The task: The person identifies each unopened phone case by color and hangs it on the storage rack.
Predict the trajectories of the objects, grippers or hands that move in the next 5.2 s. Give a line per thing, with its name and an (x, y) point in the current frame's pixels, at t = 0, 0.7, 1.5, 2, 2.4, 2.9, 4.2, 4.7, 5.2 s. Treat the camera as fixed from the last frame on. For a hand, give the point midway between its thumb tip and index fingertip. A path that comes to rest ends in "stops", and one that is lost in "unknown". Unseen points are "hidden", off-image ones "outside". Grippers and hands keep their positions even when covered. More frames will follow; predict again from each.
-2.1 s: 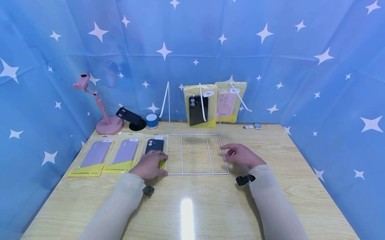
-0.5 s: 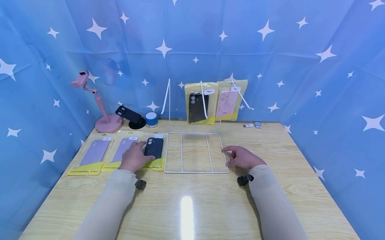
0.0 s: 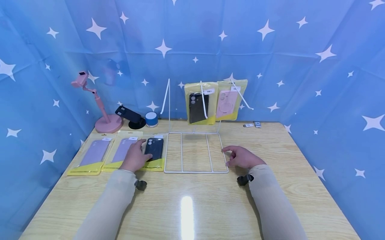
black phone case in yellow packaging: (153, 150) (156, 151) (157, 152) (155, 151) (155, 149) (156, 141) (195, 150) (197, 148) (198, 141)
left hand: (153, 147) (149, 145) (149, 144) (151, 145) (155, 146) (155, 141) (185, 156) (189, 153) (192, 145)

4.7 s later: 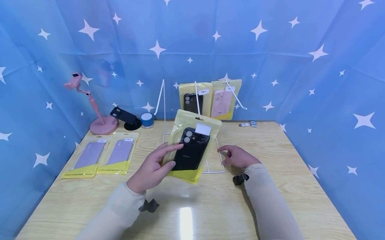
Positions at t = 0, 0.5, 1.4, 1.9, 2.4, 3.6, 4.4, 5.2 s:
black phone case in yellow packaging: (192, 148) (193, 141) (196, 118) (196, 113) (192, 109) stops
left hand: (184, 154) (187, 146) (193, 120) (194, 116) (190, 119) (143, 129) (121, 139) (128, 143)

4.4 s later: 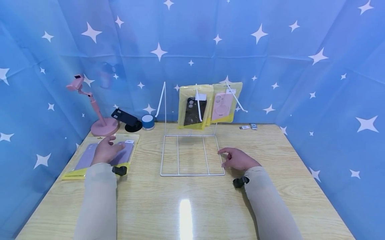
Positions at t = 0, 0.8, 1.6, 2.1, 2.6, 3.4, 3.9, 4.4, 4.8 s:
purple phone case in yellow packaging: (123, 154) (126, 154) (126, 155) (127, 155) (130, 155) (134, 154) (143, 145) (153, 145) (155, 148)
left hand: (122, 141) (129, 145) (129, 146) (131, 146) (129, 145) (138, 142) (144, 131) (151, 131) (150, 132)

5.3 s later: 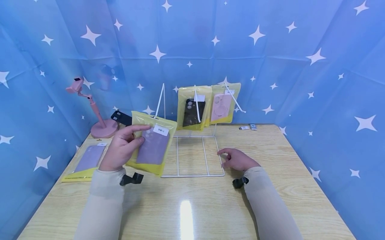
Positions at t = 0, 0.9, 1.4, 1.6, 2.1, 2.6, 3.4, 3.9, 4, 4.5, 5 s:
purple phone case in yellow packaging: (153, 146) (159, 139) (161, 134) (162, 132) (161, 126) (162, 123) (163, 114) (164, 112) (164, 111) (164, 109) (164, 108)
left hand: (152, 133) (157, 126) (157, 121) (158, 120) (159, 114) (161, 110) (162, 102) (163, 99) (163, 99) (163, 103) (158, 109)

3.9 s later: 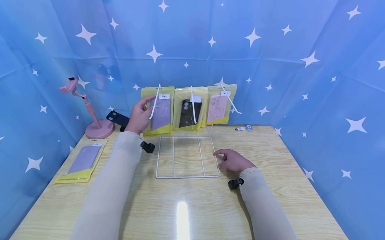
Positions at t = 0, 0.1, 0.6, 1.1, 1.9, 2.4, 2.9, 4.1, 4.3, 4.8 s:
left hand: (159, 100) (159, 99) (159, 103) (155, 110) (144, 123) (137, 125) (130, 127) (92, 136) (88, 139) (87, 147)

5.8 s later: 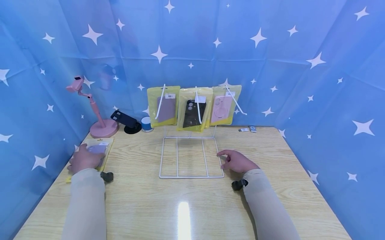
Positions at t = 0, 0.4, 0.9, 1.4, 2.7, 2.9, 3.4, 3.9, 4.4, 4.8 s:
purple phone case in yellow packaging: (94, 159) (95, 159) (95, 158) (98, 156) (117, 148) (118, 146) (123, 143) (130, 141) (136, 140) (141, 142)
left hand: (96, 150) (96, 150) (98, 150) (101, 148) (112, 134) (113, 132) (115, 125) (123, 121) (128, 120) (134, 123)

